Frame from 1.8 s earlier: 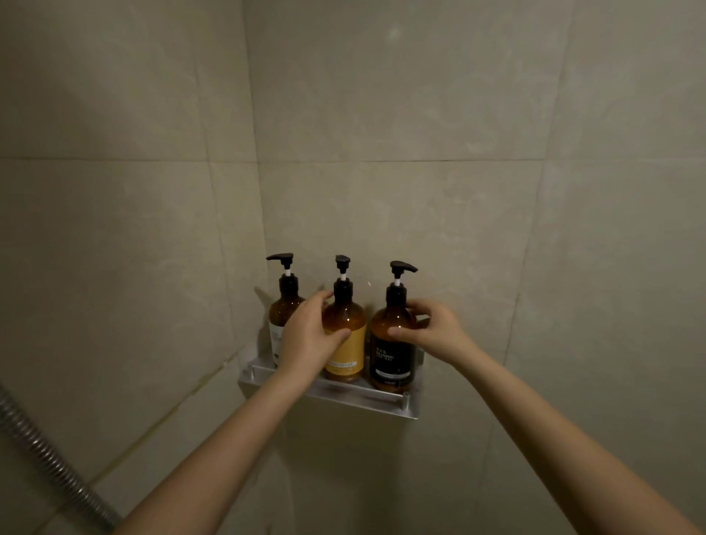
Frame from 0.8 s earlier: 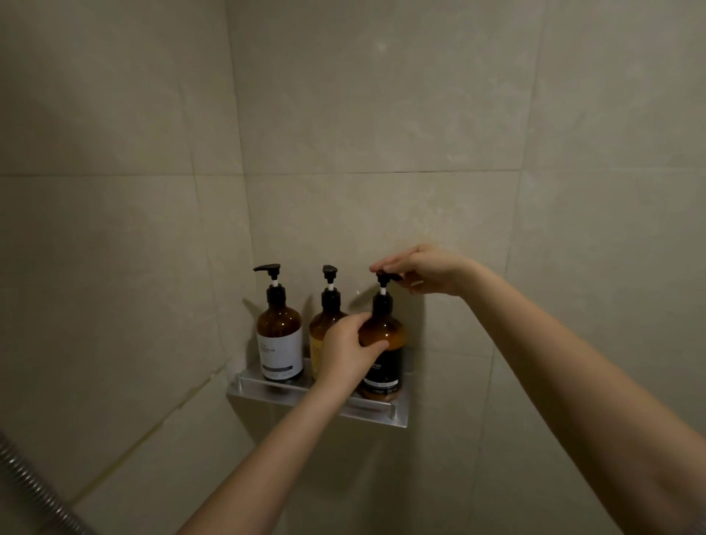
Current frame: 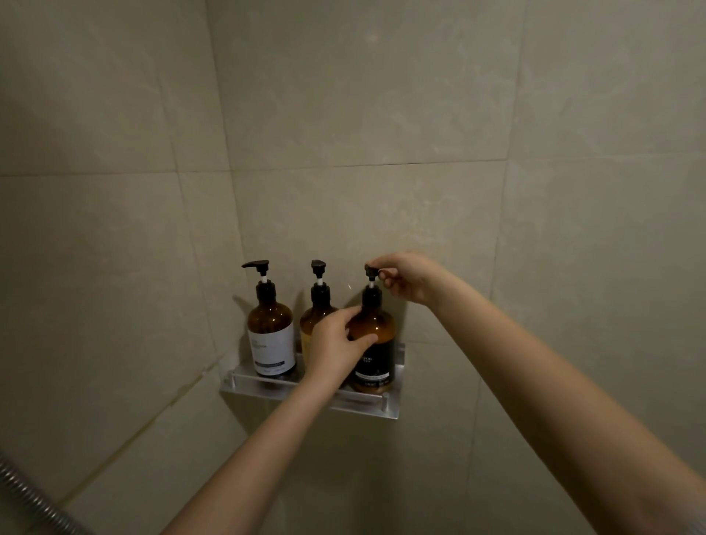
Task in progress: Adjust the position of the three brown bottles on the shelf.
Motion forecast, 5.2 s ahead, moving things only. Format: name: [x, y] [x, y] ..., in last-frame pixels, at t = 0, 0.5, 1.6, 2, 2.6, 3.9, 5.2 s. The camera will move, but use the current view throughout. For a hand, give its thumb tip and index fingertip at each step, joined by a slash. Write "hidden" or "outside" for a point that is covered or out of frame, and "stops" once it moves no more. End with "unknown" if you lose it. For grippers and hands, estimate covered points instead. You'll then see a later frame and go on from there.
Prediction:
brown pump bottle with yellow label: [314, 320] [314, 320] [320, 338] stops
left hand: [374, 334]/[360, 301] [374, 334]/[361, 300] [323, 327]/[307, 305] [323, 328]/[305, 306] [319, 329]/[305, 304] [281, 331]/[261, 307] [280, 340]/[258, 309]
right hand: [368, 266]/[368, 271] [368, 262]/[373, 268] [308, 264]/[327, 263] [317, 268]/[314, 262] [319, 268]/[305, 261] [260, 267]/[254, 254] [268, 268]/[251, 263]

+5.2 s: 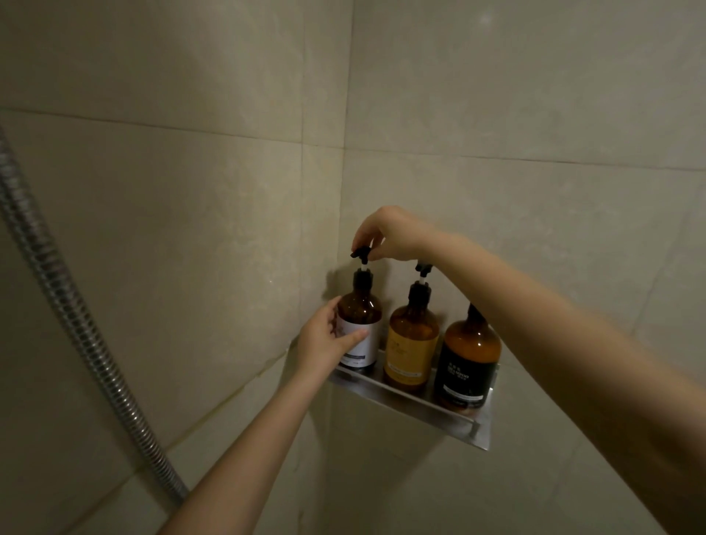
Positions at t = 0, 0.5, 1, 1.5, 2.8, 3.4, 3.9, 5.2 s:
left hand: [368, 332]/[348, 296] [367, 331]/[349, 296] [341, 308]/[343, 295] [352, 313]/[347, 298] [372, 343]/[353, 301] [372, 343]/[352, 300] [370, 346]/[353, 302] [421, 350]/[410, 314]
right hand: [369, 256]/[353, 248] [376, 247]/[355, 229] [514, 339]/[513, 320] [470, 367]/[486, 334] [461, 379]/[485, 330] [462, 380]/[487, 329] [464, 381]/[486, 330] [431, 267]/[415, 249]

